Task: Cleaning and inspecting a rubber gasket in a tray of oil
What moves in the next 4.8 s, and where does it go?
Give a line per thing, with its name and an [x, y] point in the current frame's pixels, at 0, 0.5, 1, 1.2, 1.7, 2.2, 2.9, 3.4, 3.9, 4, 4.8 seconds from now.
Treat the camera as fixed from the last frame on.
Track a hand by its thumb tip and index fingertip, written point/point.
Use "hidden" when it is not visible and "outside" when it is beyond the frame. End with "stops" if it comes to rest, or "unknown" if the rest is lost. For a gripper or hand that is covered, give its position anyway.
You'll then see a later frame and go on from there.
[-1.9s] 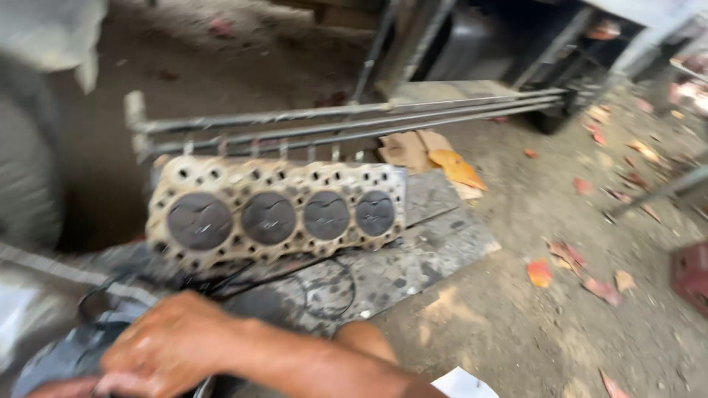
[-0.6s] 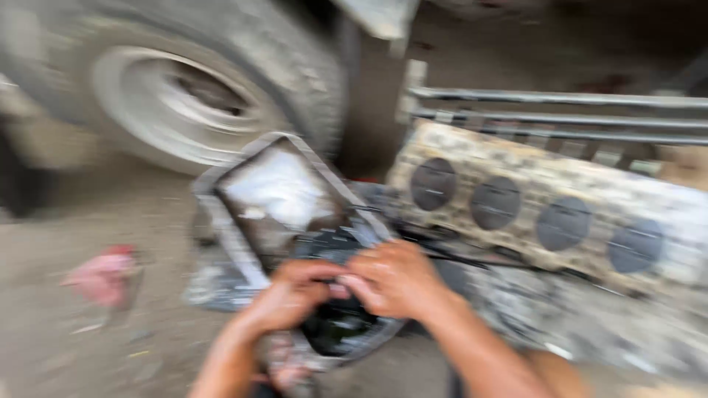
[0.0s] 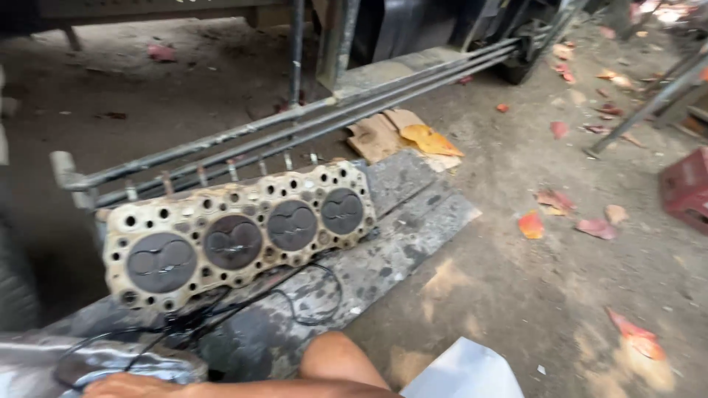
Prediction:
long black rubber gasket: [199, 317] [211, 324] [109, 380] [141, 374] [163, 375] [166, 376] [159, 378] [150, 386] stops

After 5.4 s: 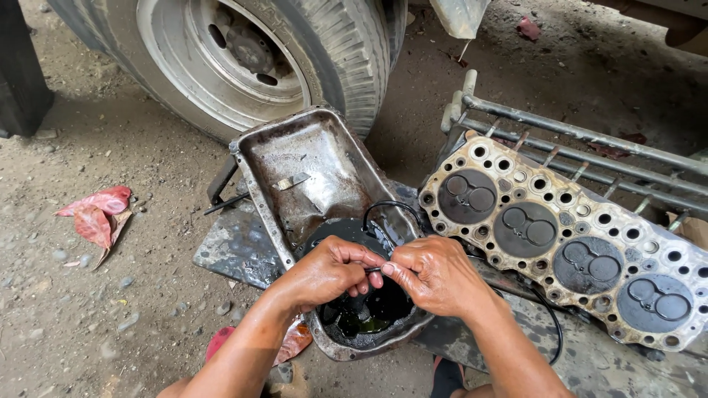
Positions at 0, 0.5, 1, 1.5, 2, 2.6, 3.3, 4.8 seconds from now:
long black rubber gasket: [473, 268] [488, 272] [487, 270] [481, 273] [437, 236] [473, 269] [484, 273] [481, 272]
left hand: [361, 275]/[383, 270] [359, 278]/[377, 274] [353, 270]/[379, 264] [359, 270]/[378, 261] [354, 271]/[370, 273] [363, 272]/[377, 266] [360, 274]/[378, 272] [368, 283]/[375, 284]
right hand: [388, 261]/[419, 282] [406, 252]/[430, 277] [400, 252]/[420, 273] [392, 259]/[409, 275] [421, 238]/[422, 253] [385, 268]/[387, 263] [390, 267]/[393, 267] [380, 278]/[406, 286]

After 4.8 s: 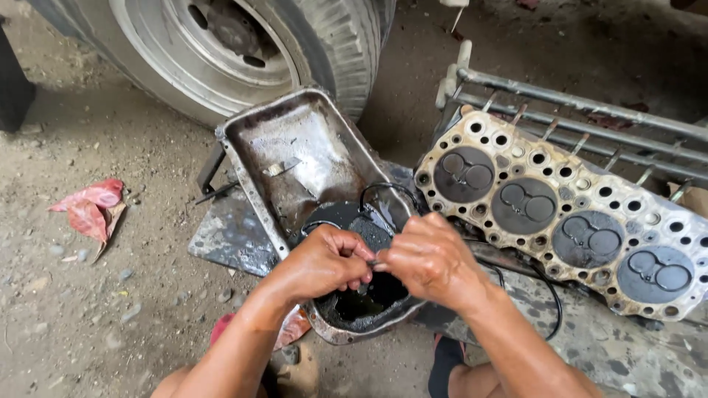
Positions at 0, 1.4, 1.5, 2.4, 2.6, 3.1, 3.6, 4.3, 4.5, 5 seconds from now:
long black rubber gasket: [476, 252] [474, 255] [476, 254] [477, 256] [421, 223] [460, 254] [477, 256] [472, 256] stops
left hand: [363, 270]/[371, 270] [359, 272]/[375, 270] [362, 271]/[377, 270] [363, 269]/[377, 268] [364, 253]/[377, 245] [389, 240]/[388, 254] [392, 249]/[396, 245] [375, 249]/[379, 244] [378, 247]/[381, 248] [378, 271]/[384, 251]
right hand: [373, 264]/[400, 271] [385, 260]/[395, 264] [385, 260]/[395, 264] [384, 255]/[391, 255] [396, 238]/[403, 215] [412, 174]/[398, 182] [431, 171]/[414, 177] [435, 180]/[415, 185] [428, 181]/[408, 185] [422, 180]/[407, 186]

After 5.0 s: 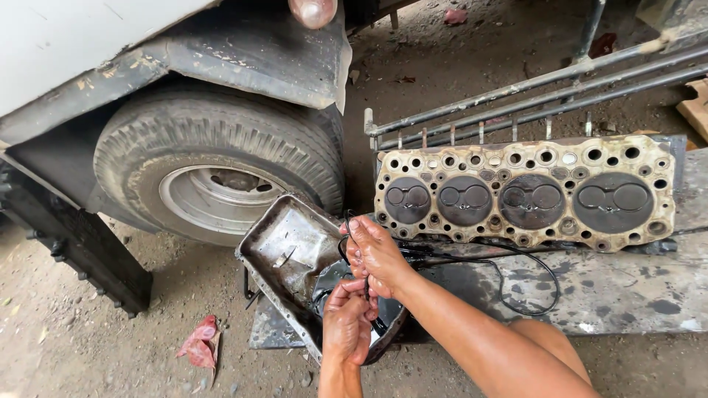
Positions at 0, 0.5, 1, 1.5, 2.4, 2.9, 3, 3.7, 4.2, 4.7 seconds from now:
left hand: [367, 303]/[363, 285] [361, 290]/[360, 287] [365, 309]/[361, 289] [364, 298]/[361, 295] [367, 306]/[367, 293] [362, 295]/[365, 291] [366, 309]/[369, 294] [365, 315]/[368, 297] [362, 297]/[363, 296] [362, 310]/[362, 301]
right hand: [351, 223]/[345, 232] [351, 226]/[346, 233] [360, 220]/[358, 227] [358, 222]/[356, 230] [357, 223]/[355, 229] [355, 224]/[354, 231] [357, 224]/[354, 231] [355, 227]/[350, 236] [357, 225]/[352, 242] [349, 233]/[345, 248]

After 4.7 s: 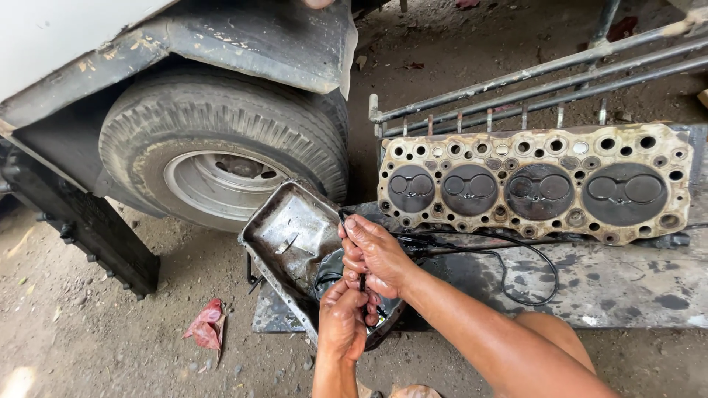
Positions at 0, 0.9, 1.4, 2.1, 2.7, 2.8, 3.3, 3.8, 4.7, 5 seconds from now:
left hand: [362, 298]/[362, 288] [359, 294]/[362, 287] [360, 293]/[366, 287] [359, 293]/[364, 287] [359, 297]/[367, 289] [357, 284]/[363, 288] [361, 293]/[368, 288] [357, 282]/[364, 290] [364, 298]/[373, 290] [365, 300]/[375, 289]
right hand: [350, 220]/[345, 235] [347, 226]/[341, 241] [345, 228]/[340, 243] [346, 226]/[342, 241] [346, 227]/[341, 241] [344, 229]/[339, 243] [345, 229]/[339, 242] [344, 227]/[340, 240] [357, 215]/[359, 225] [360, 210]/[360, 219]

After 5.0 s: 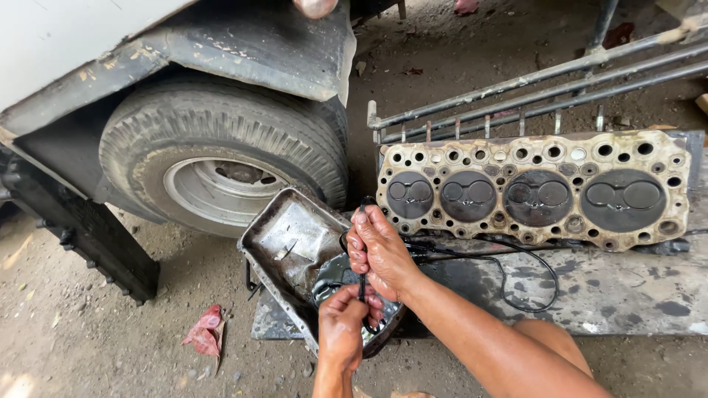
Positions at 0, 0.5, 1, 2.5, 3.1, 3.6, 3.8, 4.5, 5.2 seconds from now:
long black rubber gasket: [429, 252] [427, 252] [435, 259] stops
left hand: [364, 305]/[373, 295] [359, 288]/[362, 290] [368, 308]/[376, 299] [369, 301]/[379, 282] [353, 289]/[361, 277] [361, 301]/[358, 281] [353, 291]/[349, 272] [368, 248]/[361, 233] [358, 237]/[341, 218]
right hand: [358, 215]/[358, 224] [350, 228]/[354, 236] [367, 212]/[368, 218] [375, 211]/[372, 219] [382, 209]/[381, 220] [363, 240]/[364, 245] [363, 240]/[366, 248] [368, 238]/[365, 236] [362, 228]/[360, 233]

